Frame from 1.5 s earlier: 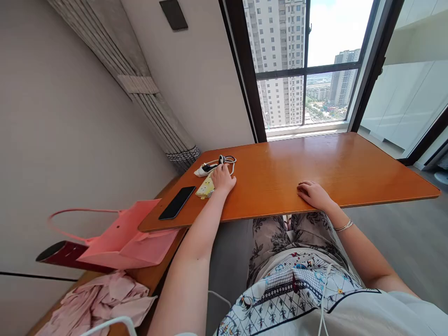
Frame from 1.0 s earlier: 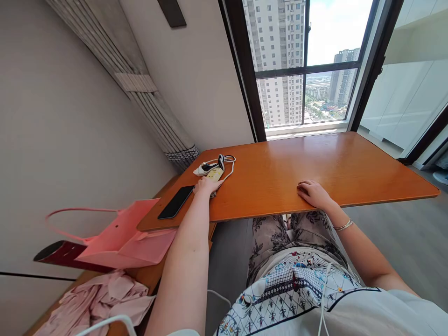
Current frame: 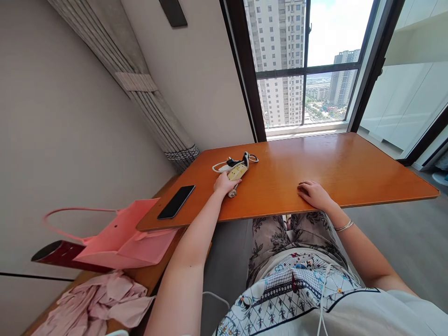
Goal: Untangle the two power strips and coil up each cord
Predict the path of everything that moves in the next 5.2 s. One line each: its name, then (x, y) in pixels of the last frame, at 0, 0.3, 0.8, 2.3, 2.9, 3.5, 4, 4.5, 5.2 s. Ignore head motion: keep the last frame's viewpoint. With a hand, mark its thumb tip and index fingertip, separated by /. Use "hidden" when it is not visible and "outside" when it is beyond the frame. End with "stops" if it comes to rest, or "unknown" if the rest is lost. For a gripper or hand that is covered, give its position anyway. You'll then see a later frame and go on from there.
yellow power strip with black cord: (236, 175) (257, 176) (263, 186) (249, 188) (248, 187) (249, 187) (255, 186) (255, 185) (259, 184)
white power strip with white cord: (227, 169) (252, 169) (272, 171) (278, 171) (278, 171) (277, 172) (278, 171) (280, 169) (282, 165)
right hand: (298, 192)/(296, 189) (299, 190)/(297, 180) (296, 182)/(293, 165) (289, 188)/(290, 181) (286, 203)/(288, 183) (290, 185)/(295, 182) (295, 176)/(297, 177) (291, 157)/(292, 161) (298, 154)/(296, 148)

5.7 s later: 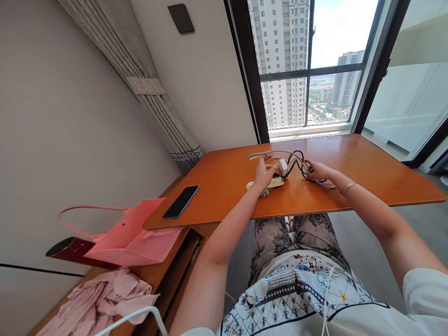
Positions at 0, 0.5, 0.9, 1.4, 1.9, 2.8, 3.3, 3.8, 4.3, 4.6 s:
yellow power strip with black cord: (265, 184) (267, 183) (267, 183) (258, 186) (269, 186) (268, 186) (269, 186) (273, 183) (270, 177) (262, 174)
white power strip with white cord: (283, 166) (285, 167) (286, 167) (288, 169) (291, 175) stops
left hand: (276, 164)/(271, 154) (257, 142)/(255, 143) (284, 154)/(283, 155) (291, 171)/(296, 162) (285, 150)/(288, 149) (294, 154)/(291, 154) (293, 158)/(293, 161) (289, 149)/(287, 157) (276, 142)/(275, 151) (251, 134)/(250, 142)
right hand: (307, 177)/(303, 160) (322, 162)/(317, 149) (328, 148)/(331, 151) (328, 156)/(330, 156) (317, 152)/(316, 150) (303, 160)/(302, 162) (300, 143)/(299, 144) (298, 164)/(301, 150) (320, 149)/(315, 150) (366, 123)/(360, 124)

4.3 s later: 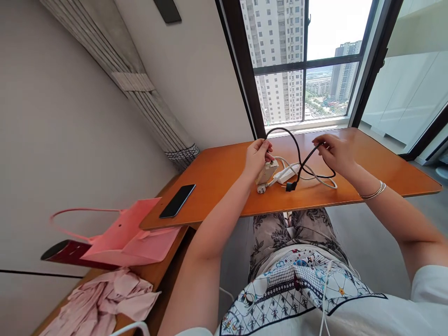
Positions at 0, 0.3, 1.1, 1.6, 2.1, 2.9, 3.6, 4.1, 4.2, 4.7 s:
yellow power strip with black cord: (266, 174) (257, 171) (257, 169) (259, 170) (259, 171) (260, 171) (260, 170) (263, 171) (267, 172) (277, 174)
white power strip with white cord: (287, 174) (287, 174) (287, 174) (287, 174) (287, 177) (285, 173) (294, 173) (294, 175) (290, 173) (296, 170)
left hand: (272, 138)/(271, 147) (245, 131)/(245, 139) (241, 122)/(241, 133) (242, 123)/(242, 134) (242, 124)/(242, 135) (240, 126)/(240, 137) (236, 124)/(237, 137) (253, 125)/(254, 138) (263, 130)/(262, 139) (298, 143)/(282, 135)
right hand: (317, 144)/(312, 145) (362, 116)/(356, 117) (335, 142)/(328, 135) (330, 133)/(327, 132) (301, 174)/(304, 172) (301, 165)/(297, 164) (303, 140)/(307, 137) (300, 83)/(305, 101) (308, 58)/(305, 86) (289, 52)/(290, 76)

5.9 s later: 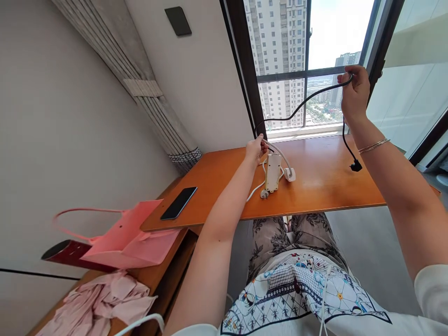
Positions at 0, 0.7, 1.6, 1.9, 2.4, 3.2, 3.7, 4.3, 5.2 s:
yellow power strip with black cord: (274, 173) (255, 161) (269, 179) (276, 182) (274, 182) (283, 191) (273, 187) (280, 191) (281, 191)
white power strip with white cord: (290, 175) (292, 184) (290, 182) (291, 178) stops
left hand: (262, 134)/(263, 140) (245, 118)/(249, 124) (246, 109)/(253, 123) (259, 117)/(262, 130) (271, 130)/(270, 138) (284, 145)/(282, 157) (261, 134)/(266, 148) (287, 154)/(292, 164) (276, 143)/(274, 162)
right hand: (343, 71)/(344, 70) (317, 153)/(313, 146) (307, 186)/(304, 179) (297, 176)/(298, 170) (308, 194)/(312, 197) (289, 143)/(286, 145) (300, 181)/(296, 173) (288, 169)/(287, 162) (291, 143)/(287, 145)

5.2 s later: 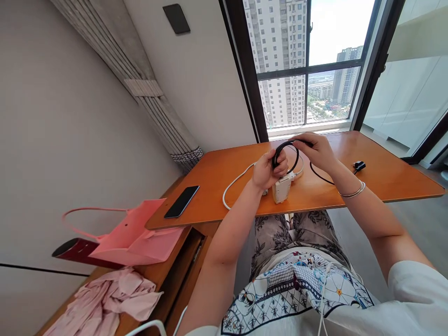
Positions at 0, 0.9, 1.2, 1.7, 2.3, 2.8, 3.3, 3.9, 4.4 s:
left hand: (277, 141)/(276, 161) (272, 138)/(269, 162) (268, 139)/(266, 162) (271, 140)/(270, 163) (284, 147)/(288, 164) (270, 140)/(274, 163) (270, 141)/(273, 162) (269, 144)/(269, 163) (244, 133)/(259, 152)
right hand: (293, 141)/(288, 143) (290, 157)/(284, 151) (299, 176)/(296, 168) (303, 184)/(298, 177) (280, 166)/(280, 162) (288, 159)/(285, 152) (292, 155)/(290, 158) (293, 145)/(294, 155) (295, 186)/(287, 175)

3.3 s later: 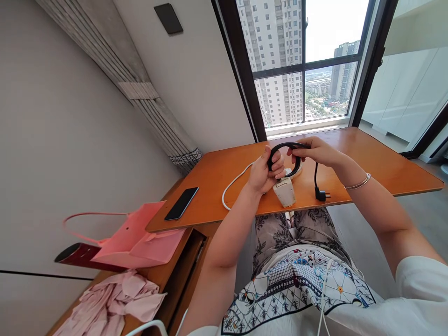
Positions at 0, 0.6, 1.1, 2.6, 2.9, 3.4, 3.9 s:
yellow power strip with black cord: (284, 192) (285, 193) (283, 195) (289, 202) (290, 209) (310, 158) (301, 158)
left hand: (266, 139)/(270, 160) (266, 143)/(266, 162) (239, 132)/(255, 151) (256, 134)/(261, 158) (256, 135)/(264, 156) (262, 143)/(268, 167) (274, 151)/(272, 170)
right hand: (290, 153)/(287, 156) (290, 143)/(292, 153) (293, 184)/(285, 173) (298, 168)/(296, 157) (289, 199)/(283, 201) (304, 165)/(293, 155) (298, 157)/(292, 156)

